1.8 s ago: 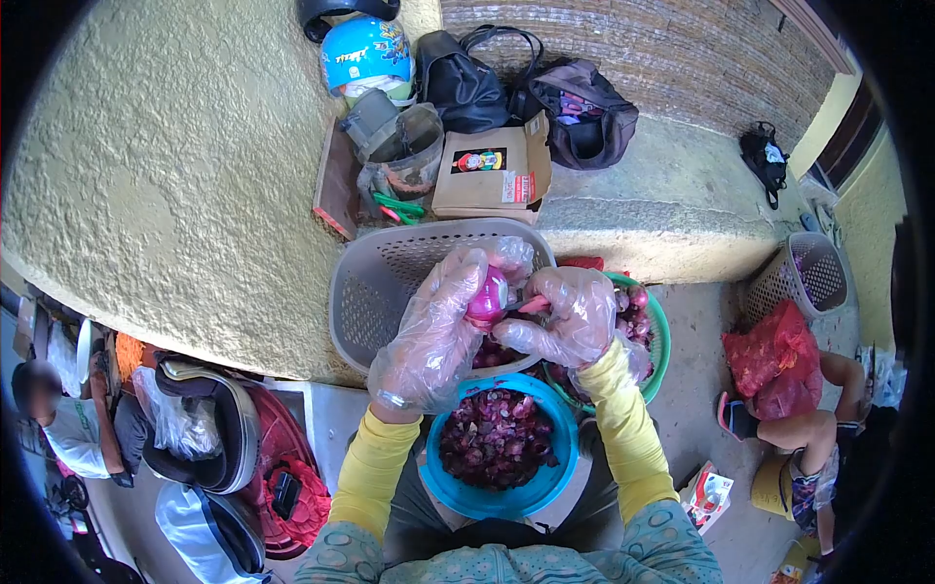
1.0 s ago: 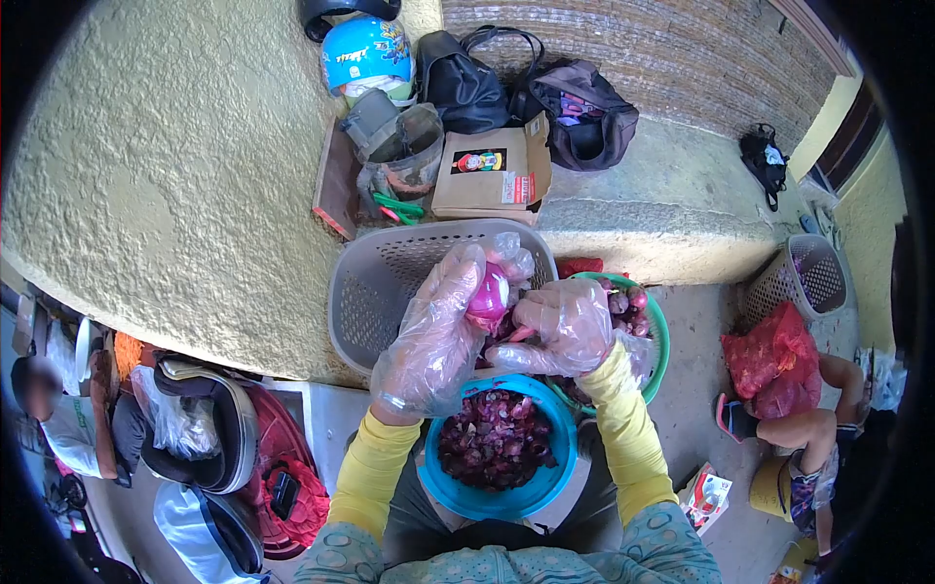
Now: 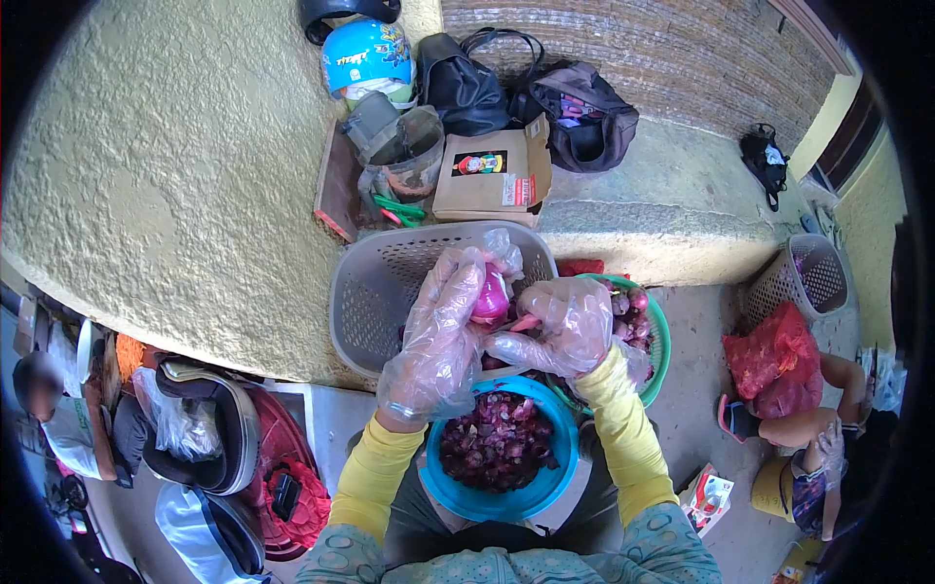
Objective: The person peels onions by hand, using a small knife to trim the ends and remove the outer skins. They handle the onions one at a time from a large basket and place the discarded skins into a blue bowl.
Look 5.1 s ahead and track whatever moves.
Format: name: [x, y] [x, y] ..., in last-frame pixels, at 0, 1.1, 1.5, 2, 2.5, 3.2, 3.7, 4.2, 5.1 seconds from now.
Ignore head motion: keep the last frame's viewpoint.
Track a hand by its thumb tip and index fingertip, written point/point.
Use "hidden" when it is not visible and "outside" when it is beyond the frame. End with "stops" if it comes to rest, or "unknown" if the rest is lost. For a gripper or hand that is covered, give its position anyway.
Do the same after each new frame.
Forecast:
small knife with pink handle: [520, 324] [536, 302] [532, 305] [522, 322] [533, 304] [525, 330] [527, 308] [529, 306] [512, 334]
left hand: [459, 259]/[494, 254] [465, 262]/[500, 258] [469, 265]/[498, 259] [467, 263]/[485, 254] [472, 266]/[504, 256] [469, 258]/[509, 260] [486, 273]/[488, 264] [486, 270]/[487, 267] [468, 263]/[492, 259]
right hand: [484, 350]/[518, 315] [495, 337]/[547, 309] [490, 340]/[540, 308] [495, 337]/[538, 320] [497, 338]/[539, 302] [496, 348]/[529, 327] [490, 336]/[539, 307] [491, 336]/[541, 310] [488, 350]/[522, 333]

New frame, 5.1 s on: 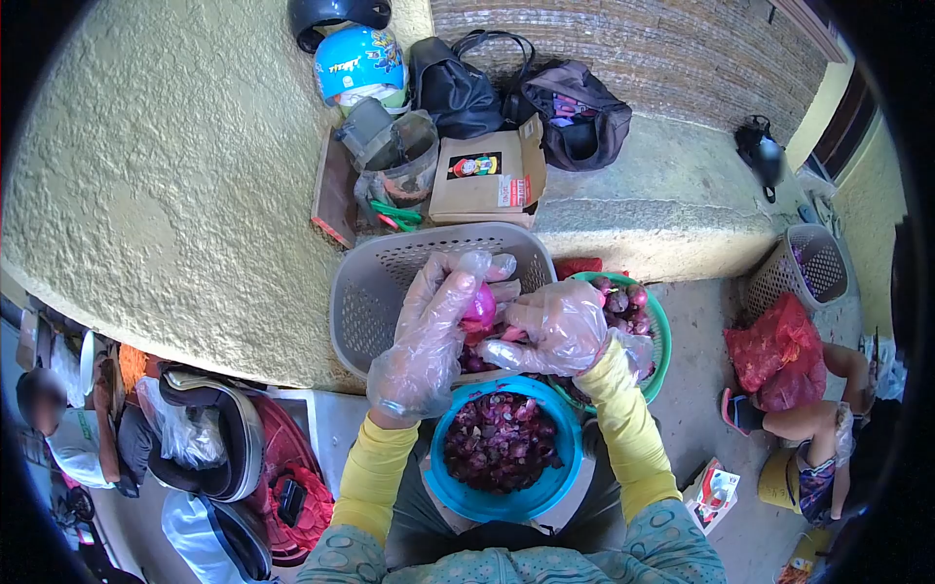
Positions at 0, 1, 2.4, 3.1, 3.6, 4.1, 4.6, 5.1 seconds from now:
red onion: [476, 304] [480, 295] [484, 299] [463, 289] [485, 303] [487, 302] [484, 303] [480, 295]
small knife with pink handle: [508, 334] [515, 306] [516, 315] [467, 386] [522, 310] [521, 312] [521, 312] [508, 343]
left hand: [461, 265]/[485, 260] [461, 267]/[484, 255] [467, 273]/[501, 266] [438, 255]/[484, 254] [456, 273]/[503, 267] [506, 334]/[503, 258] [463, 274]/[503, 267] [449, 262]/[493, 260]
right hand: [485, 351]/[519, 333] [485, 330]/[532, 305] [489, 336]/[516, 300] [471, 418]/[505, 373] [482, 351]/[509, 290] [486, 347]/[523, 314] [486, 342]/[528, 315] [483, 366]/[519, 347]

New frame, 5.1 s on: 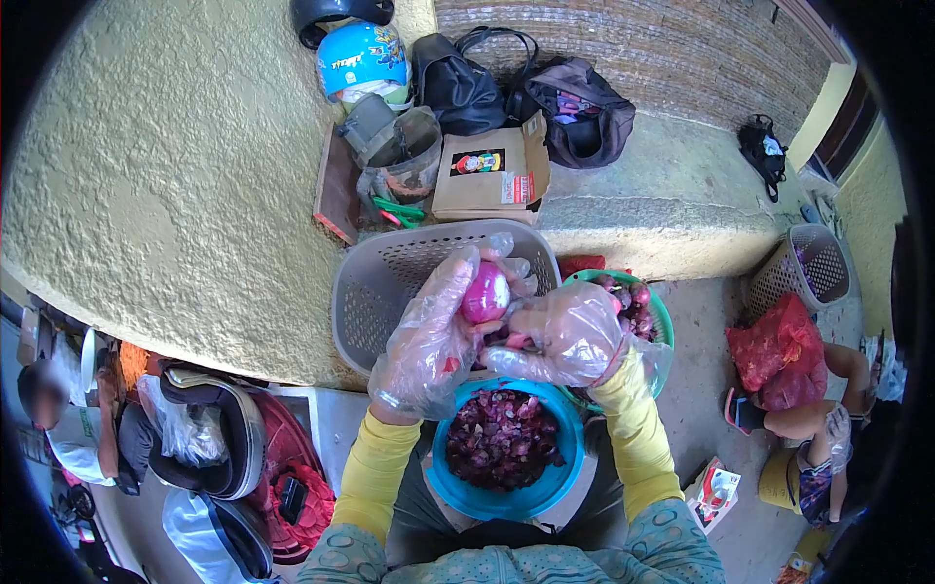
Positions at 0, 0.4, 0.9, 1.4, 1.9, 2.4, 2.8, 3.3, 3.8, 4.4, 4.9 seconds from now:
red onion: [485, 292] [474, 289] [486, 307] [484, 311] [485, 315] [487, 314] [487, 315] [486, 312] [485, 310] [483, 305] [473, 303]
small knife with pink handle: [513, 340] [522, 321] [521, 313] [525, 314] [521, 314] [519, 327] [522, 318] [522, 315] [522, 314] [516, 337] [505, 375]
left hand: [454, 259]/[499, 257] [440, 253]/[489, 256] [464, 262]/[498, 276] [465, 262]/[498, 279] [478, 270]/[503, 283] [467, 264]/[504, 281] [476, 269]/[509, 281] [465, 260]/[504, 283] [464, 268]/[495, 284] [459, 269]/[494, 275] [444, 248]/[495, 279]
right hand: [488, 364]/[524, 344] [485, 372]/[509, 316] [491, 350]/[530, 307] [493, 351]/[536, 312] [491, 362]/[498, 279] [490, 364]/[503, 303] [489, 359]/[504, 294] [487, 354]/[531, 314] [490, 347]/[530, 312] [493, 358]/[524, 337] [491, 404]/[523, 364]

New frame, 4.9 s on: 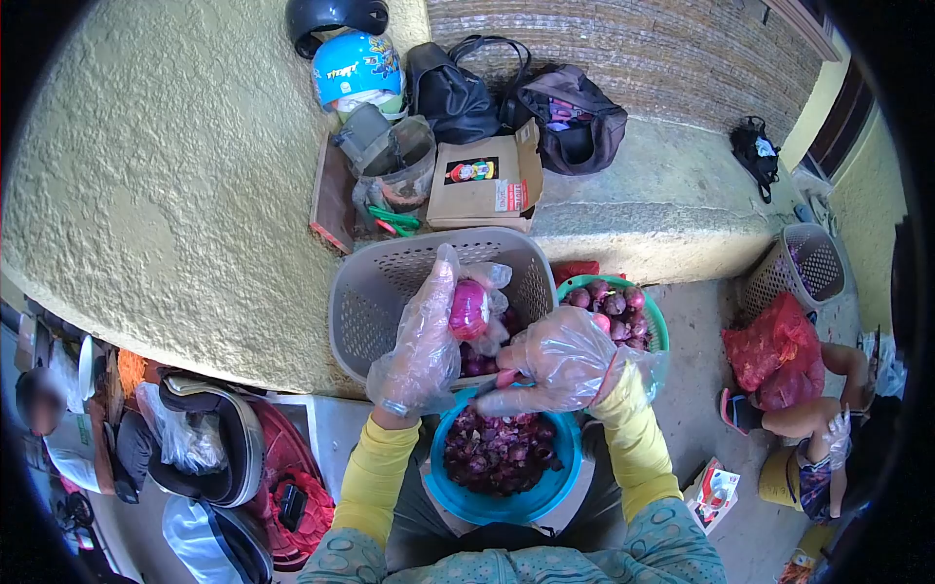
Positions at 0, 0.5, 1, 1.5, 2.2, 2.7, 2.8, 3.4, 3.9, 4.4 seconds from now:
red onion: [467, 310] [478, 319] [479, 321] [474, 318] [482, 325] [480, 322] [480, 322] [479, 311] [485, 309] [490, 303]
small knife with pink handle: [500, 380] [517, 321] [518, 325] [518, 325] [522, 328] [513, 343] [510, 349] [514, 321] [518, 330] [534, 316]
left hand: [439, 257]/[489, 287] [482, 306]/[479, 261] [474, 317]/[464, 263] [438, 265]/[494, 287] [444, 279]/[486, 299] [461, 281]/[495, 280] [447, 270]/[495, 297] [443, 267]/[490, 283] [458, 271]/[489, 272] [455, 274]/[495, 265]
right hand: [487, 408]/[517, 369] [486, 361]/[528, 324] [487, 353]/[523, 332] [487, 359]/[527, 326] [487, 349]/[537, 336] [485, 363]/[526, 340] [486, 370]/[523, 345] [480, 357]/[524, 318] [494, 347]/[505, 307] [503, 331]/[541, 319]

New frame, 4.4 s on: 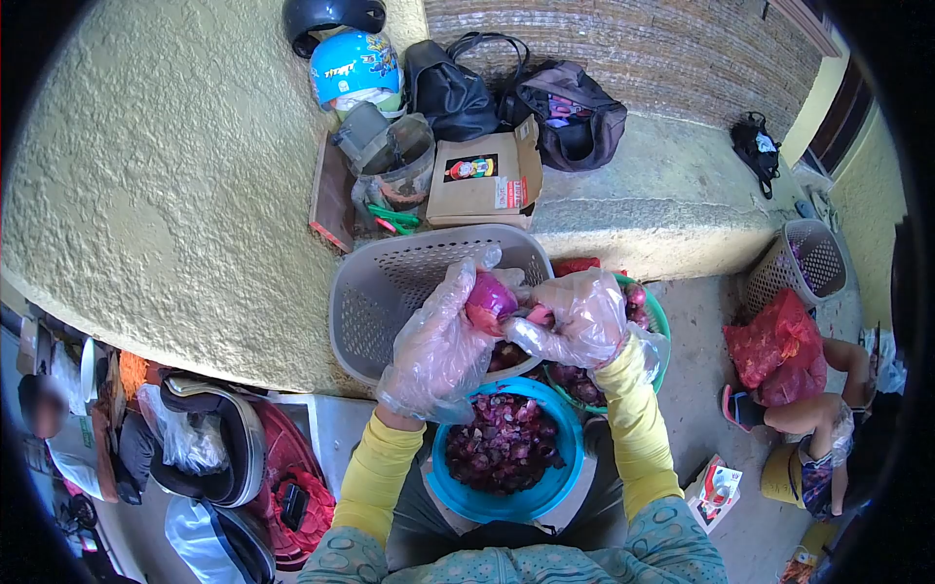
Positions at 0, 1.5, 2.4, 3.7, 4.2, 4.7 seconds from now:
red onion: [489, 301] [488, 291] [493, 294] [478, 292] [475, 287] [482, 293]
small knife with pink handle: [533, 314] [534, 293] [537, 302] [518, 338] [519, 297] [519, 304]
left hand: [453, 272]/[494, 263] [457, 274]/[480, 255] [466, 277]/[493, 260] [437, 263]/[486, 257] [434, 266]/[484, 258] [452, 294]/[483, 273]
right hand: [502, 329]/[541, 316] [494, 332]/[541, 297] [503, 325]/[537, 312] [497, 366]/[526, 327] [489, 363]/[524, 292] [495, 320]/[514, 308]

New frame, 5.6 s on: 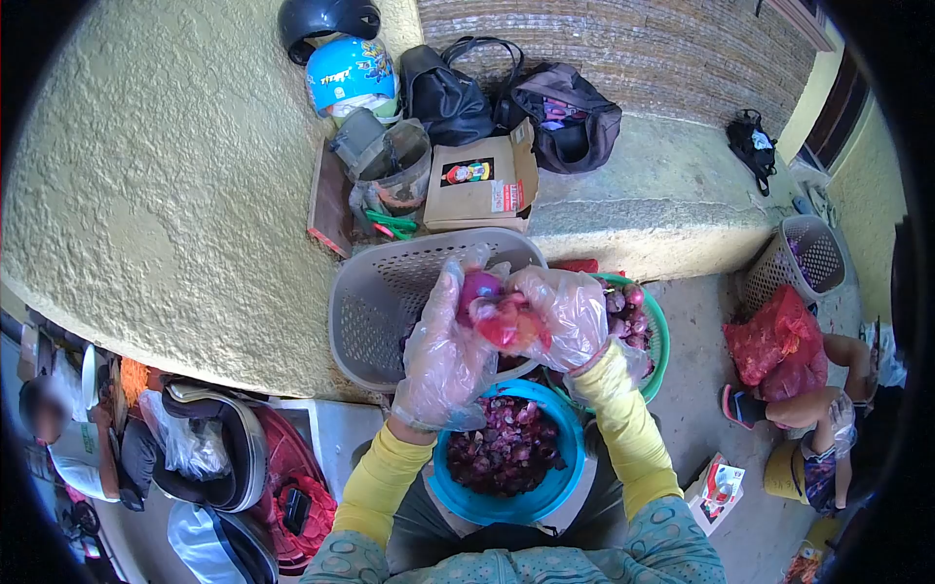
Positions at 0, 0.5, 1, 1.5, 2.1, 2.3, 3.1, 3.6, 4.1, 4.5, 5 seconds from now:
red onion: [481, 295] [436, 282] [435, 289] [456, 278] [465, 302] [472, 304] [481, 302] [451, 282] [457, 277] [437, 278] [449, 290]
small knife with pink handle: hidden hidden hidden hidden [526, 306] [517, 308] [518, 321] [490, 393] [502, 401] [511, 407] [503, 328]
reddish piece of onion skin: [508, 324] [525, 345] hidden hidden hidden hidden hidden hidden hidden hidden hidden
left hand: [438, 274]/[478, 264] [396, 262]/[444, 246] [392, 264]/[438, 258] [434, 281]/[458, 241] [426, 278]/[478, 275] [435, 278]/[484, 268] [442, 272]/[493, 272] [410, 257]/[479, 269] [442, 272]/[458, 248] [447, 313]/[425, 247] [456, 332]/[441, 246]
right hand: [489, 328]/[515, 297] [497, 387]/[514, 349] [508, 441]/[536, 423] [502, 443]/[510, 416] [487, 358]/[536, 322] [478, 351]/[530, 318] [484, 343]/[517, 325] [473, 418]/[508, 397] [497, 432]/[510, 423] [527, 410]/[499, 384] [506, 345]/[491, 274]

